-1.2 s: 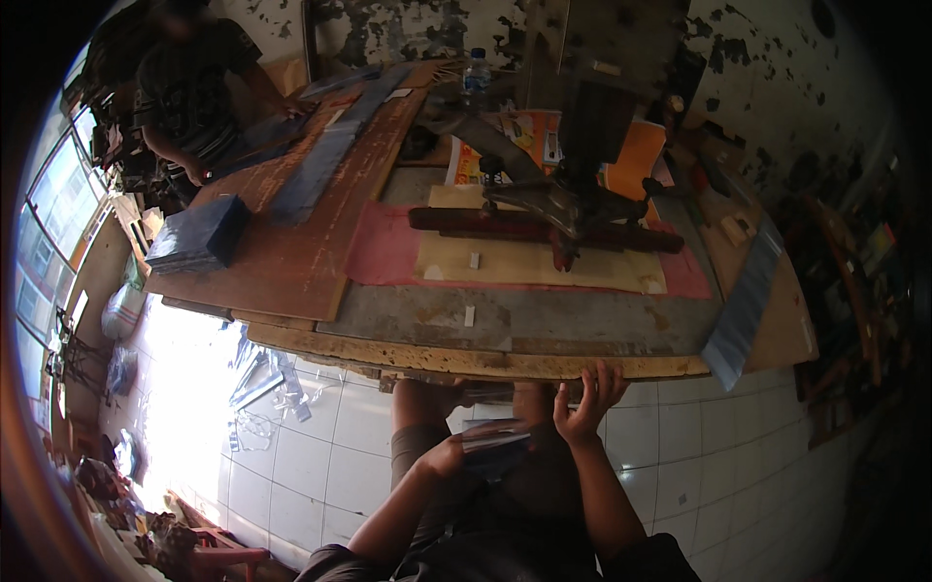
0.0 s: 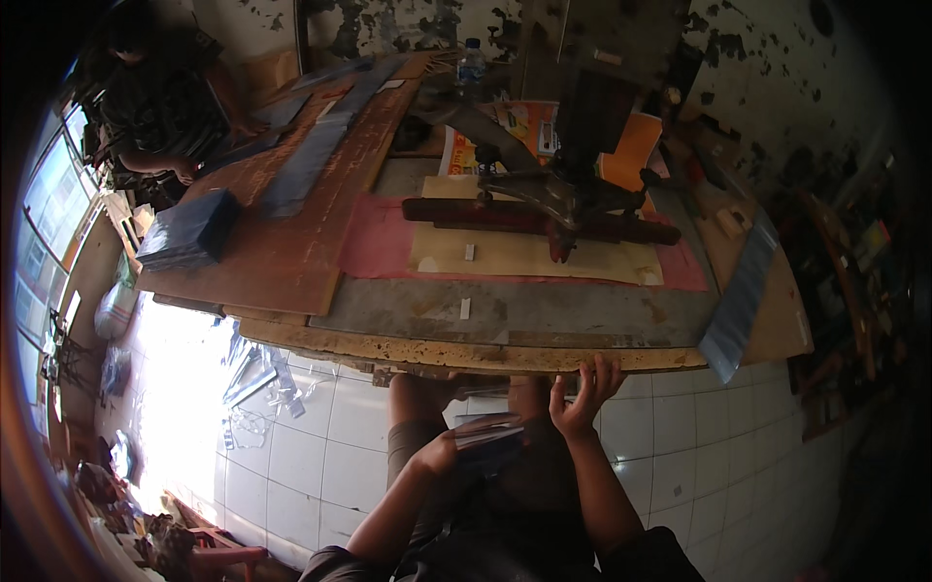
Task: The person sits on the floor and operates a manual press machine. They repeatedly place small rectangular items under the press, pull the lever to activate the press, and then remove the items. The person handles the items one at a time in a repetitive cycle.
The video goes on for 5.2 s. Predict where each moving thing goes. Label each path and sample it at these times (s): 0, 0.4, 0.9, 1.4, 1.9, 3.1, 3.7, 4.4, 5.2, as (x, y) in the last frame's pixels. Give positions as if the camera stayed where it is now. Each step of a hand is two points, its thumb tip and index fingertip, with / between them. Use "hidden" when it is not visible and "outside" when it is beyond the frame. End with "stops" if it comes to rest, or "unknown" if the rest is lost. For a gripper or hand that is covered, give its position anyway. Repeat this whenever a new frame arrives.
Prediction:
stack of clear plastic sleeves: (488, 441) (490, 445) (496, 443) (504, 430) (505, 428) (501, 427) (502, 428) (500, 428) (495, 433)
left hand: (450, 443)/(511, 422) (464, 443)/(514, 422) (483, 437)/(519, 422) (491, 436)/(515, 422) (489, 429)/(515, 417) stops
right hand: (560, 380)/(582, 363) (566, 383)/(583, 360) (524, 277)/(531, 246) (521, 231)/(524, 216) (524, 250)/(523, 234) (520, 293)/(523, 260) (518, 292)/(522, 257) (517, 295)/(521, 257) (546, 402)/(562, 371)

